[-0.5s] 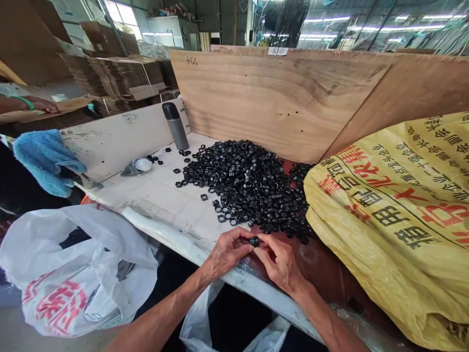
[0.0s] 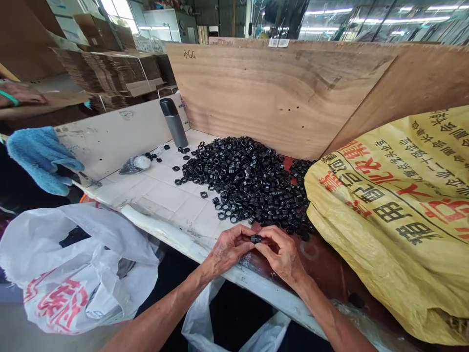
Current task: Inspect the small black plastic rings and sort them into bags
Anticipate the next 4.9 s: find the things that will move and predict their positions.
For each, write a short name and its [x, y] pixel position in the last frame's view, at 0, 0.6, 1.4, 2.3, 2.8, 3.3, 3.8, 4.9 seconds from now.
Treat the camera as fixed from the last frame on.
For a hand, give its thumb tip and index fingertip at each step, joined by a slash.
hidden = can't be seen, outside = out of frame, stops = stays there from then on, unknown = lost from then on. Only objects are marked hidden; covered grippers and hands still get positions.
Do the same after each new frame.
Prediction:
small black plastic ring: hidden hidden hidden hidden [251, 224] [257, 241] [254, 239] [258, 238]
left hand: [255, 245]/[256, 238] [257, 246]/[258, 240] [255, 244]/[255, 237] [253, 231]/[255, 222] [245, 226]/[247, 225] [250, 245]/[254, 229] [252, 244]/[259, 237] [255, 246]/[255, 239]
right hand: [259, 243]/[258, 239] [257, 239]/[261, 247] [257, 246]/[263, 255] [271, 234]/[267, 225] [268, 235]/[265, 234] [270, 239]/[261, 235] [260, 242]/[263, 238] [263, 240]/[258, 237]

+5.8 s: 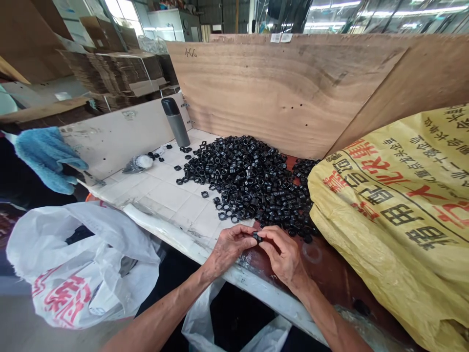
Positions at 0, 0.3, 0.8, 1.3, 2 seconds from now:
right hand: [265, 239]/[259, 237] [266, 238]/[266, 253] [262, 241]/[266, 250] [263, 242]/[260, 241] [261, 243]/[261, 245]

